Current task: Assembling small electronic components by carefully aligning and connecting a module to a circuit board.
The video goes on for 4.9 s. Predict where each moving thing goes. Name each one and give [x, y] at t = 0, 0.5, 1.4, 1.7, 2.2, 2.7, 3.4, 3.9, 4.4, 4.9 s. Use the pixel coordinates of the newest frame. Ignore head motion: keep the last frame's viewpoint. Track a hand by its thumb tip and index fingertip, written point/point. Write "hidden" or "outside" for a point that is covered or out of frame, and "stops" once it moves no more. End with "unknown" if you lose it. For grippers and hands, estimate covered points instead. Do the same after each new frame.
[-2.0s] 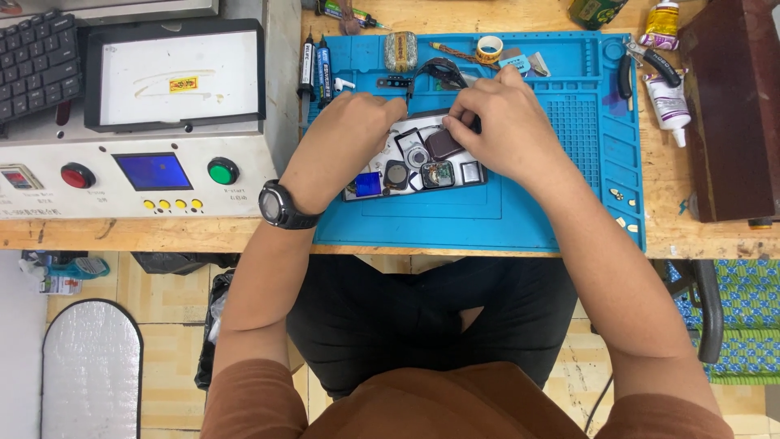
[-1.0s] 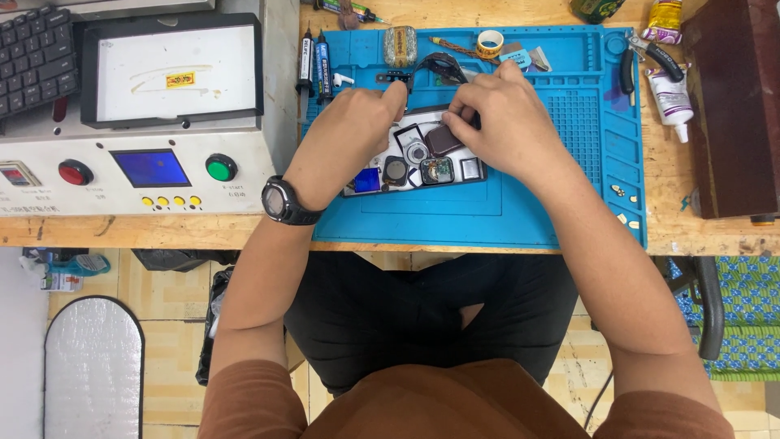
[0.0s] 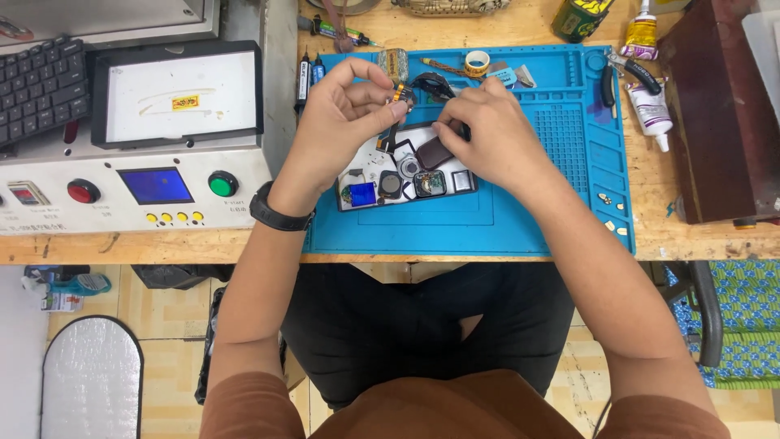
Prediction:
black flex cable with orange markings: [395, 113] [418, 109] [444, 90] [435, 117] [440, 89] [417, 94] [451, 101] [447, 83] [449, 87] [455, 86]
left hand: [404, 107]/[387, 90] [420, 115]/[415, 89] [422, 111]/[420, 110] [424, 115]/[427, 109] [432, 122]/[427, 107] [414, 94]/[404, 59] [425, 67]/[427, 45] [436, 87]/[438, 71] [433, 85]/[437, 78] [418, 117]/[384, 152]
right hand: [436, 130]/[444, 133] [433, 118]/[433, 115] [454, 92]/[444, 121] [441, 111]/[441, 102] [442, 100]/[469, 67] [430, 99]/[423, 72] [445, 86]/[438, 84] [446, 82]/[441, 95] [450, 81]/[445, 96] [455, 73]/[456, 92]

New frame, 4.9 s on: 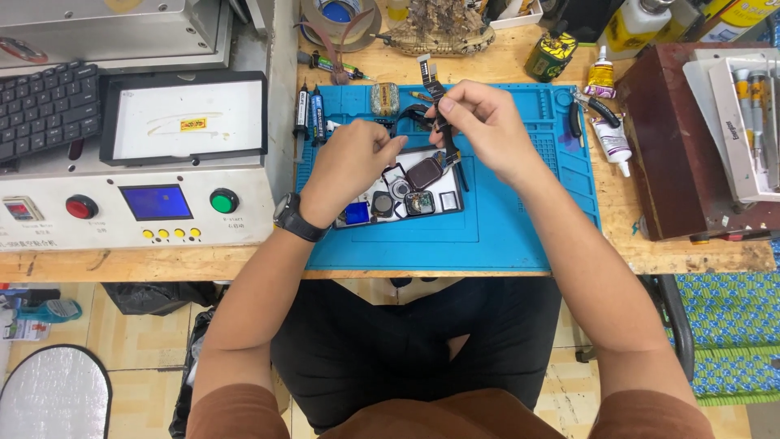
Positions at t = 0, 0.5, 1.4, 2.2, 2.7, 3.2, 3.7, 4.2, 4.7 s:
black flex cable with orange markings: [440, 112] [431, 119] [426, 124] [423, 134] [431, 126] [435, 139] stops
left hand: [407, 140]/[376, 170] [415, 118]/[421, 112] [413, 121]/[415, 120] [411, 109]/[398, 82] [377, 85]/[380, 77] [421, 112]/[425, 101] [425, 125]/[421, 113] [424, 123]/[419, 111] [421, 116]/[418, 109]
right hand: [440, 101]/[441, 117] [431, 109]/[424, 124] [427, 118]/[420, 131] [421, 128]/[418, 141] [430, 115]/[429, 121] [428, 121]/[420, 120] [434, 110]/[426, 124] [428, 121]/[424, 124] [428, 126]/[422, 120]

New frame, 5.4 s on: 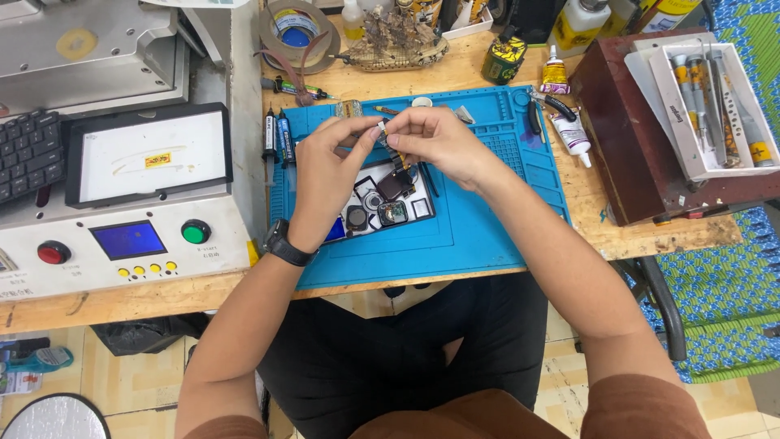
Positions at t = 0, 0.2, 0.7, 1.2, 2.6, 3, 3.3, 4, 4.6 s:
left hand: [374, 127]/[379, 118] [373, 129]/[378, 119] [374, 135]/[366, 105] [381, 135]/[373, 117] stops

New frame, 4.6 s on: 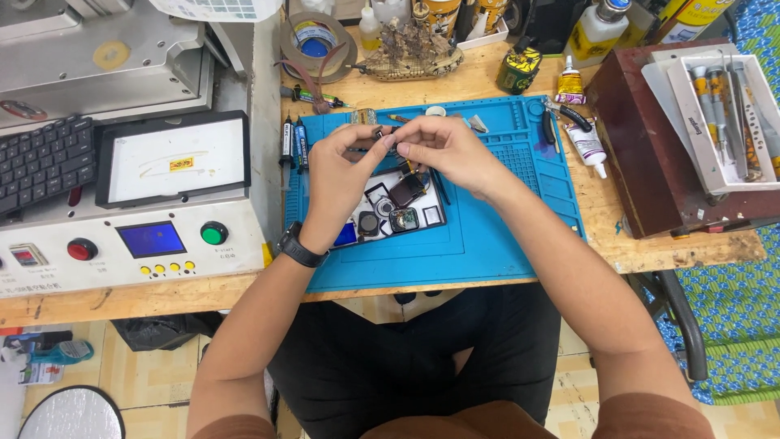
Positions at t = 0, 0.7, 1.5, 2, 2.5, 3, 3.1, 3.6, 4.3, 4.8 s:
left hand: [389, 136]/[389, 128] [390, 134]/[390, 126] [388, 134]/[387, 125] [395, 138]/[390, 125] [394, 143]/[395, 116] [392, 134]/[388, 115] [391, 134]/[390, 118] [388, 132]/[388, 112] [388, 132]/[393, 124] [391, 135]/[390, 120]

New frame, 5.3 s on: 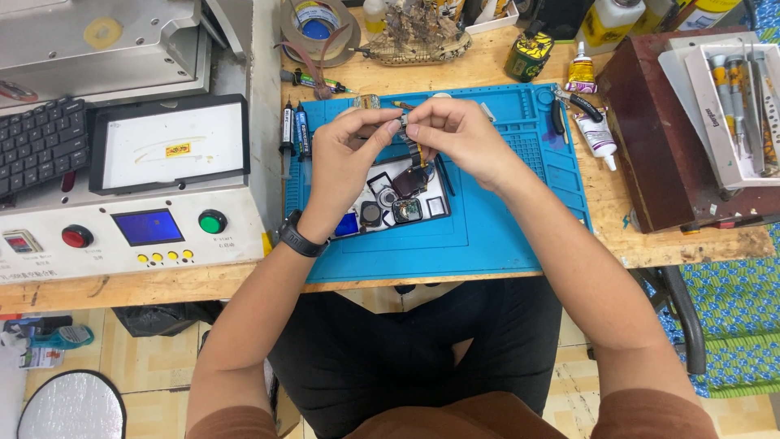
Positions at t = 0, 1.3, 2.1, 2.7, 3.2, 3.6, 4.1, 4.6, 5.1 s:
left hand: [394, 121]/[398, 109] [398, 123]/[403, 118] [397, 125]/[396, 109] [401, 127]/[398, 110] [402, 129]/[399, 111] [400, 126]/[397, 110] [401, 124]/[400, 110] [403, 128]/[402, 113] [406, 134]/[401, 116]

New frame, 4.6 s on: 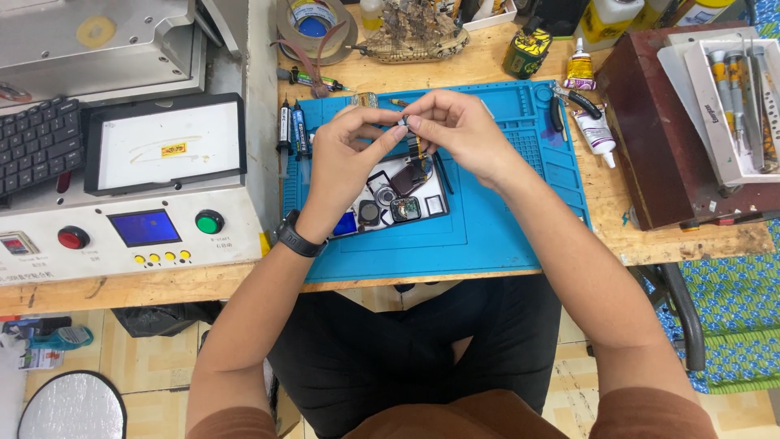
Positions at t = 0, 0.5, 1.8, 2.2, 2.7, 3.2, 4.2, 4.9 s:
right hand: [411, 119]/[404, 115] [410, 115]/[406, 120] [407, 128]/[401, 125] [404, 123]/[399, 129] [404, 128]/[402, 111] [410, 121]/[405, 121] [402, 130]/[402, 133] [401, 139]/[406, 124]

